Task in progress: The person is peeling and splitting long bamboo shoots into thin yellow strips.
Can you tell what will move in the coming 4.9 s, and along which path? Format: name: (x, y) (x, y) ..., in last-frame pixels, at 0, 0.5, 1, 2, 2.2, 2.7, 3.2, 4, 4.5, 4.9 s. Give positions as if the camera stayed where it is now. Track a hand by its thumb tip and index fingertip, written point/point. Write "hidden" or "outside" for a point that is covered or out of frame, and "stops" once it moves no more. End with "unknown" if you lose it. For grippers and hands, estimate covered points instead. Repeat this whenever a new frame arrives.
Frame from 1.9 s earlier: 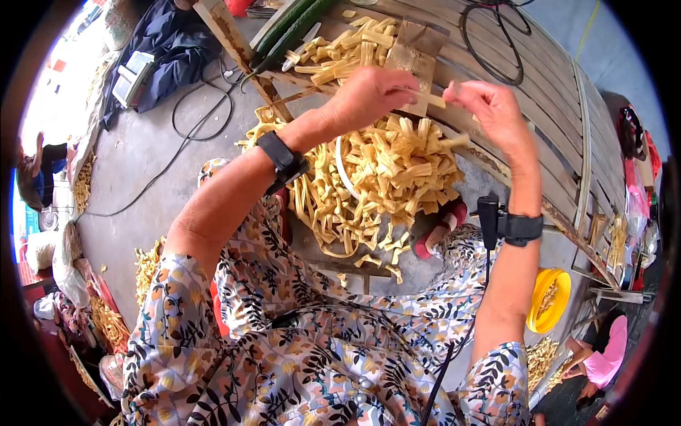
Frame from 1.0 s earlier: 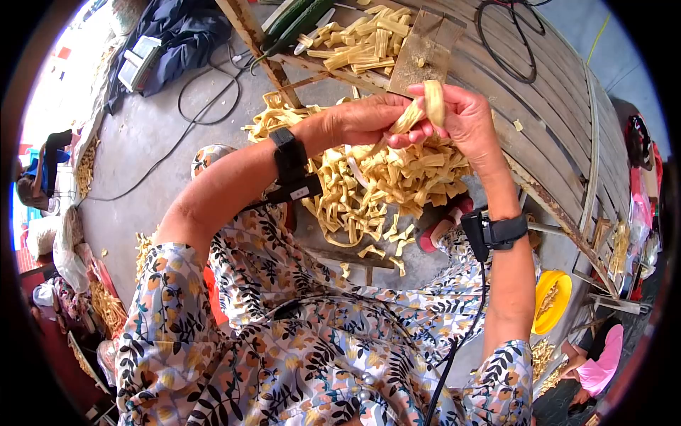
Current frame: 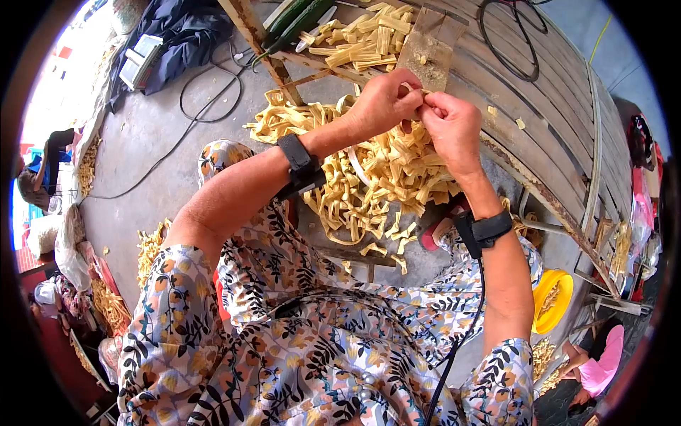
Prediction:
long pale yellow strip: (421, 96) (415, 98) (435, 93) (437, 55) (437, 38) (419, 37) (439, 80) (447, 104) (432, 109) (438, 90)
left hand: (420, 95)/(418, 94) (416, 88)/(418, 92) (413, 96)/(418, 105) (408, 52)/(407, 60) (415, 32)/(410, 36) (408, 32)/(404, 35) (419, 80)/(425, 82) (416, 91)/(417, 92) (425, 104)/(447, 124) (423, 78)/(429, 87)
right hand: (421, 105)/(423, 106) (421, 101)/(420, 102) (465, 80)/(466, 83) (462, 54)/(457, 61) (460, 40)/(458, 50) (461, 53)/(461, 62) (486, 90)/(484, 100) (436, 115)/(412, 118) (421, 113)/(415, 95) (438, 98)/(443, 85)

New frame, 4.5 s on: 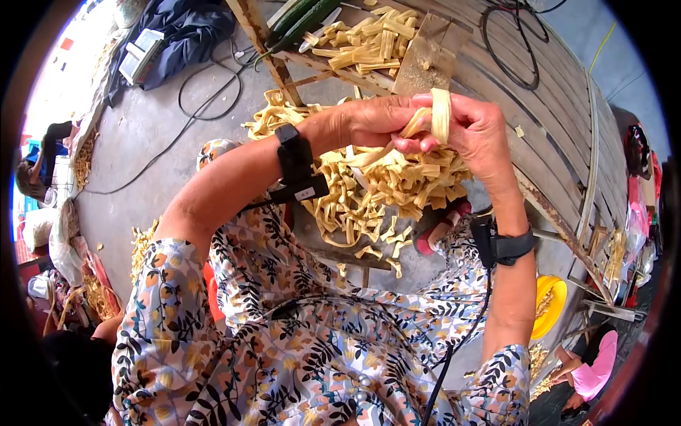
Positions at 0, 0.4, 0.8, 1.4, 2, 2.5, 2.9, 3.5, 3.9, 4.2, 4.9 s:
long pale yellow strip: (436, 115) (441, 96) (430, 103) (446, 97) (435, 101) (443, 45) (447, 39) (442, 80) (437, 101) (437, 118) (459, 110)
left hand: (429, 110)/(450, 130) (427, 84)/(432, 93) (433, 108)/(421, 103) (425, 99)/(431, 110) (417, 98)/(422, 116) (424, 39)/(420, 48) (428, 34)/(425, 40) (430, 82)/(428, 77) (418, 101)/(418, 107) (416, 121)/(424, 113) (441, 97)/(447, 116)
right hand: (426, 119)/(419, 100) (441, 104)/(447, 91) (422, 110)/(422, 112) (474, 84)/(469, 86) (449, 96)/(443, 95) (473, 45)/(463, 51) (474, 41)/(466, 48) (472, 92)/(472, 103) (462, 100)/(457, 97) (443, 111)/(440, 117) (442, 115)/(427, 100)

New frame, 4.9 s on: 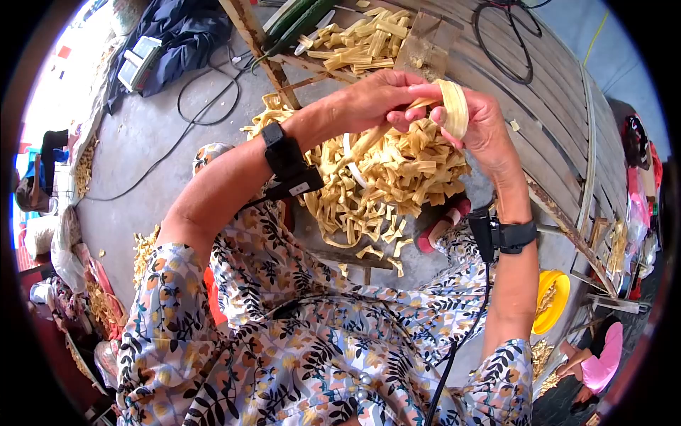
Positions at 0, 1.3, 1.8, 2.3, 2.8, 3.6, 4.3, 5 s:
long pale yellow strip: (451, 104) (436, 92) (429, 109) (436, 102) (441, 70) (431, 42) (437, 94) (432, 128)
left hand: (433, 92)/(440, 111) (424, 84)/(425, 106) (420, 105)/(419, 124) (412, 102)/(409, 122) (417, 64)/(409, 81) (412, 39)/(408, 43) (426, 96)/(427, 105) (415, 127)/(420, 113)
right hand: (433, 109)/(419, 96) (455, 84)/(452, 80) (429, 98)/(423, 95) (455, 82)/(442, 93) (472, 58)/(461, 77) (463, 49)/(455, 67) (447, 93)/(442, 86) (427, 123)/(426, 137)

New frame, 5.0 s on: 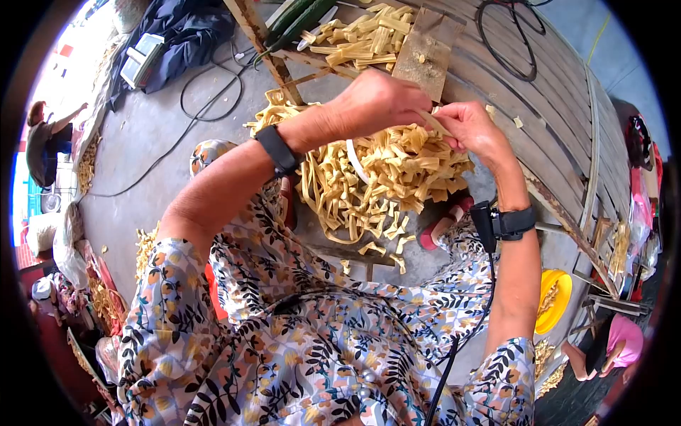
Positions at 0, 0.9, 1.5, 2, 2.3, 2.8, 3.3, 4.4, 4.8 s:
long pale yellow strip: (434, 122) (429, 93) (422, 90) (430, 90) (433, 90) (434, 95) (426, 96) (439, 34) (423, 35)
left hand: (417, 122)/(422, 107) (416, 90)/(424, 96) (422, 90)/(415, 102) (409, 94)/(413, 108) (415, 94)/(421, 110) (407, 91)/(409, 109) (397, 92)/(397, 106) (418, 29)/(415, 33) (411, 33)/(408, 35)
right hand: (429, 118)/(429, 132) (430, 98)/(444, 86) (424, 97)/(426, 96) (450, 83)/(448, 81) (429, 91)/(425, 87) (452, 77)/(438, 84) (442, 90)/(432, 88) (463, 35)/(458, 42) (453, 43)/(451, 52)

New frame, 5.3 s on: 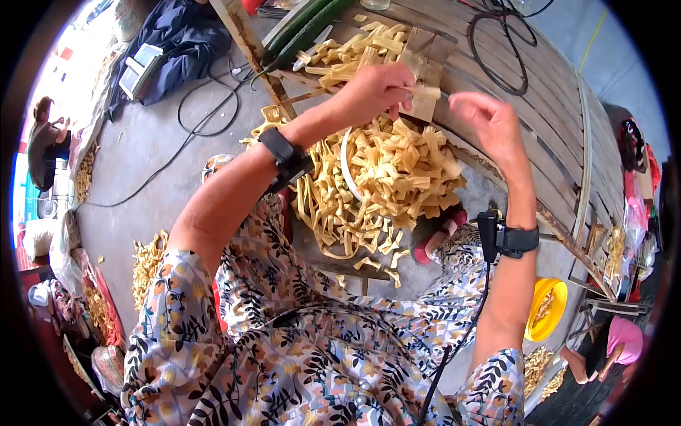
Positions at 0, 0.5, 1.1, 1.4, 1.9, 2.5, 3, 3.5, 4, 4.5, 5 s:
long pale yellow strip: (424, 93) (418, 134) (417, 124) (428, 110) (421, 108) (429, 109) (429, 109) (422, 106) (432, 53) (427, 51) (417, 76)
left hand: (411, 99)/(416, 89) (393, 121)/(398, 118) (423, 132)/(428, 151) (412, 100)/(417, 110) (414, 106)/(410, 110) (407, 108)/(403, 125) (408, 111)/(406, 128) (404, 104)/(402, 121) (410, 53)/(408, 63) (406, 51)/(404, 60) (406, 83)/(413, 93)
right hand: (454, 106)/(447, 105) (427, 132)/(426, 135) (409, 128)/(409, 114) (423, 113)/(429, 105) (420, 114)/(422, 118) (455, 93)/(454, 100) (452, 95)/(448, 100) (436, 101)/(434, 101) (456, 55)/(454, 59) (449, 54)/(448, 57) (448, 103)/(448, 102)

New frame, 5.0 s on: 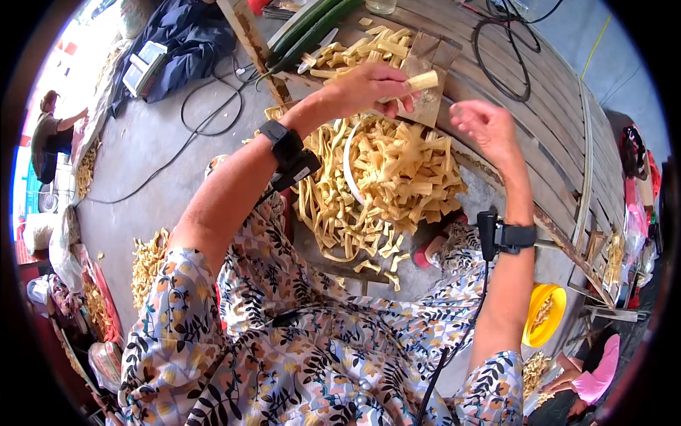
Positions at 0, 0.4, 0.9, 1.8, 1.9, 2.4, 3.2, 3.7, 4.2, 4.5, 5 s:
long pale yellow strip: (421, 82) (428, 118) (433, 109) (380, 148) (377, 152) (380, 137) (388, 166) (372, 114) (366, 115) (393, 108) (432, 63)
left hand: (411, 89)/(417, 98) (412, 120)/(412, 127) (392, 98)/(387, 138) (373, 142)/(388, 131) (370, 148)/(381, 135) (375, 138)/(377, 131) (380, 173)/(387, 164) (353, 92)/(348, 124) (376, 118)/(361, 136) (377, 92)/(387, 100) (413, 54)/(413, 57)
right hand: (451, 109)/(451, 108) (448, 113)/(445, 109) (456, 102)/(449, 97) (390, 141)/(381, 157) (386, 144)/(377, 160) (384, 141)/(381, 132) (387, 138)/(377, 159) (391, 138)/(390, 144) (387, 142)/(383, 152) (417, 129)/(411, 130) (456, 75)/(453, 76)

